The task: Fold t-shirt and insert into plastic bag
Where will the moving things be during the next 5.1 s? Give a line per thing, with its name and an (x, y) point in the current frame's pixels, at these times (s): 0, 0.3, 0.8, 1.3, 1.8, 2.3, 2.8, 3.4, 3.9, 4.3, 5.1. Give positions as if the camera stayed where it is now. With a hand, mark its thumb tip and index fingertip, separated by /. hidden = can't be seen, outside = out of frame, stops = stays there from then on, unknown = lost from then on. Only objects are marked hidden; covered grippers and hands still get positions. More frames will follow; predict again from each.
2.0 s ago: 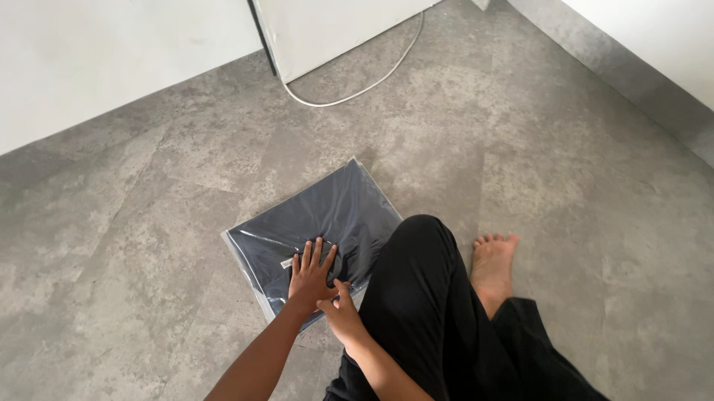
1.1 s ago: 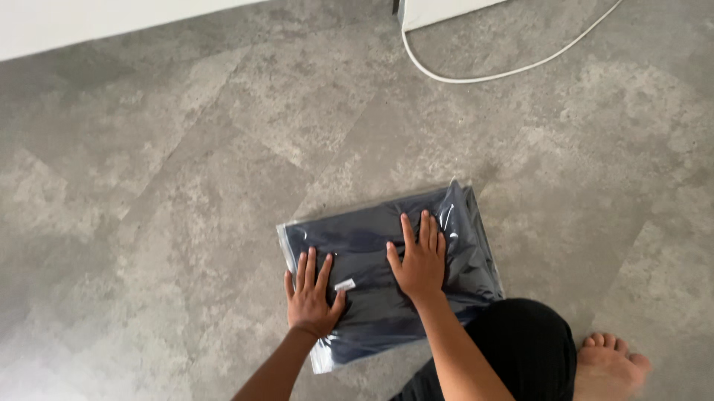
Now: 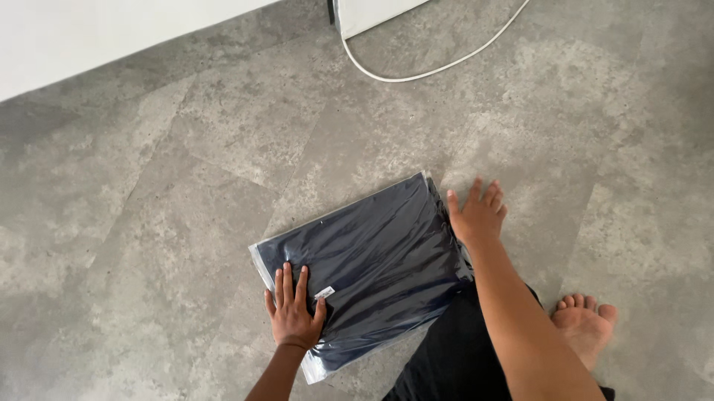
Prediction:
black t-shirt: hidden hidden hidden hidden hidden hidden hidden (626, 347) (626, 347) outside outside
left hand: (322, 297)/(304, 268) (322, 297)/(303, 268) (320, 297)/(302, 268) (325, 302)/(307, 268) (324, 301)/(306, 268) (322, 302)/(305, 269) (321, 296)/(306, 263) (191, 333)/(177, 315) (639, 345)/(611, 298) outside outside
right hand: (450, 192)/(481, 178) (354, 277)/(339, 244) (402, 214)/(415, 181) (379, 245)/(381, 224) (370, 254)/(371, 219) (369, 255)/(370, 217) (403, 233)/(418, 199) (538, 277)/(538, 253) outside outside outside

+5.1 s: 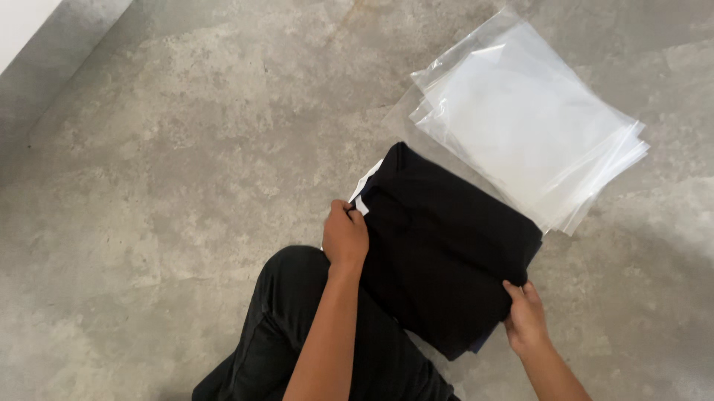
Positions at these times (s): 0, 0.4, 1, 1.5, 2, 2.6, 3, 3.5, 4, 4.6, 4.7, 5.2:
black t-shirt: (442, 250) (459, 251) (452, 253) (414, 221) (57, 338) (157, 306) (165, 295) (144, 318) (137, 322) (161, 305) (167, 300) (159, 314)
left hand: (350, 211)/(352, 211) (384, 214)/(376, 206) (399, 206)/(400, 188) (291, 209)/(300, 163) outside (151, 371)/(126, 373) (156, 375)/(135, 338) (95, 366)/(103, 364) (61, 378)/(41, 370) (133, 393)/(126, 381) (157, 389)/(148, 379) outside/(85, 399)
right hand: (505, 280)/(505, 271) (523, 265)/(537, 254) (505, 272)/(517, 258) (507, 207)/(523, 181) (2, 248)/outside (209, 304)/(197, 276) (232, 337)/(208, 317) (147, 300)/(134, 286) (126, 261)/(120, 251) (201, 305)/(203, 295) (207, 306)/(213, 295) (191, 289)/(191, 284)

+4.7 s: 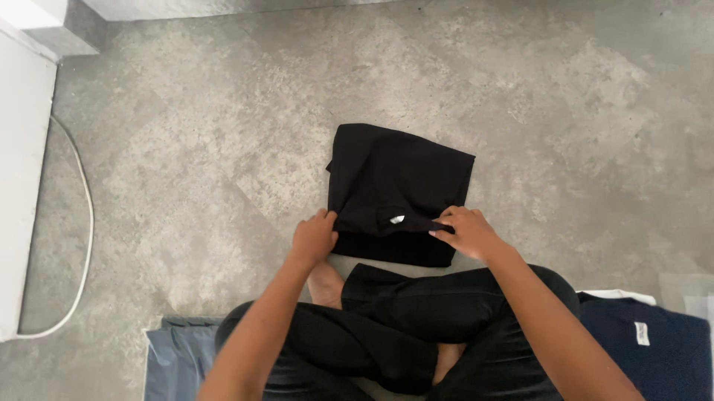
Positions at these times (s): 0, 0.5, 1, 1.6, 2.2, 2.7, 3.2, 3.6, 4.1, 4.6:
black t-shirt: (398, 194) (398, 200) (420, 166) (410, 203) (129, 173) (325, 156) (441, 165) (440, 165) (467, 150) (403, 258)
left hand: (333, 234)/(333, 221) (319, 209)/(321, 198) (330, 82)/(327, 88) (339, 185)/(333, 182) unknown
right hand: (434, 234)/(435, 229) (441, 213)/(439, 209) (512, 90)/(508, 97) (463, 216)/(471, 207) outside (502, 153)/(505, 155) (540, 208)/(565, 217) (538, 222)/(552, 230) outside (667, 114)/(655, 99)

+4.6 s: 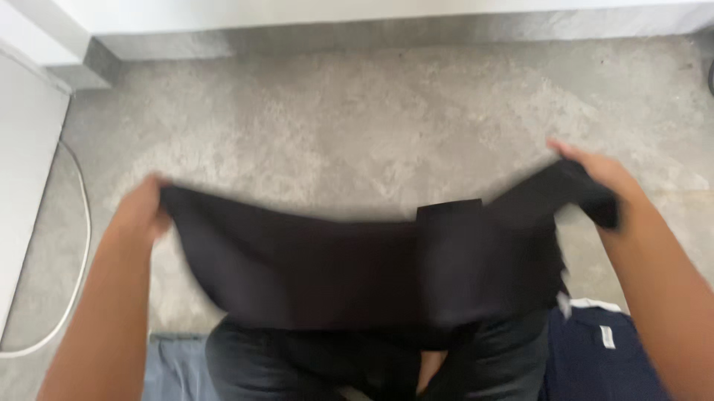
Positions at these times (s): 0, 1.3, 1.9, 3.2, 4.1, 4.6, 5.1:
black t-shirt: (385, 267) (382, 204) (382, 204) (383, 226) (377, 225) (373, 193) (373, 194)
left hand: (145, 187)/(147, 174) (242, 267)/(234, 280) (232, 273)/(233, 272) (237, 317)/(236, 297) (239, 313)/(238, 312) (254, 236)/(235, 225) (250, 264)/(233, 262)
right hand: (599, 143)/(589, 132) (503, 267)/(510, 275) (510, 311)/(515, 303) (531, 306)/(527, 287) (532, 293)/(521, 294) (487, 190)/(506, 173) (497, 228)/(506, 225)

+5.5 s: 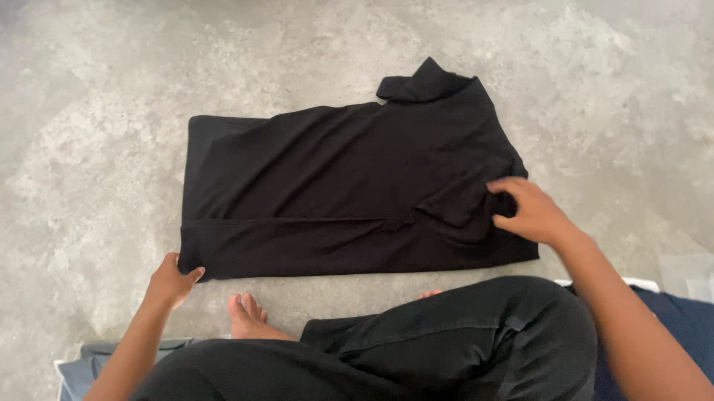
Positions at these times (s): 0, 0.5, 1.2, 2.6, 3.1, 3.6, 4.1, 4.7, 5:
left hand: (204, 270)/(185, 262) (203, 270)/(188, 268) (370, 175)/(367, 161) (443, 169)/(449, 161) (435, 244)/(435, 217) (276, 140)/(255, 121) (256, 145)/(231, 128) (211, 129)/(206, 124) (189, 139)/(171, 140)
right hand: (494, 220)/(489, 189) (466, 146)/(475, 148) (490, 191)/(523, 173) (478, 168)/(483, 161) (484, 230)/(481, 212) (449, 110)/(467, 74) (495, 43)/(497, 52) (491, 34)/(495, 37) (543, 28)/(549, 23)

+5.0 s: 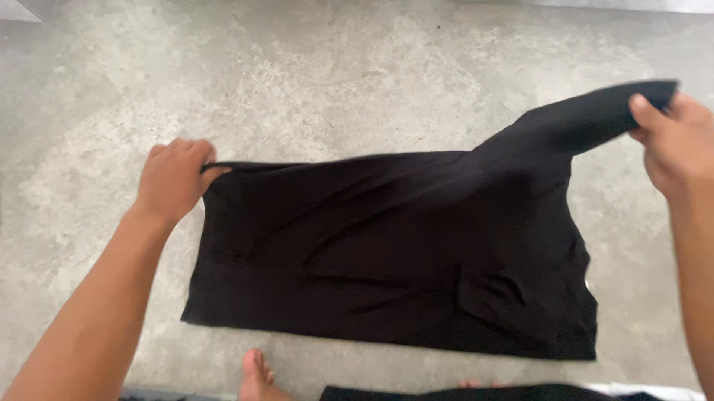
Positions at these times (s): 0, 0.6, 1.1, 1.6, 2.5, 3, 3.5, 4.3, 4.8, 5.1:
black t-shirt: (396, 247) (392, 287) (390, 243) (389, 260) (393, 274) (400, 271) (407, 266) (403, 264) (390, 272) (371, 260)
left hand: (226, 168)/(206, 167) (199, 269)/(201, 265) (213, 165)/(209, 164) (196, 208)/(194, 205) (445, 278)/(455, 254) (503, 287)/(503, 277) (493, 267)/(485, 229) (224, 248)/(193, 247) (224, 292)/(190, 284) (220, 288)/(193, 281)
right hand: (633, 101)/(640, 96) (600, 299)/(590, 299) (600, 118)/(607, 116) (622, 220)/(627, 212) (540, 317)/(529, 304) (535, 319)/(532, 312) (511, 252)/(512, 220) (485, 273)/(480, 236) (261, 235)/(250, 219) (256, 259)/(257, 252)

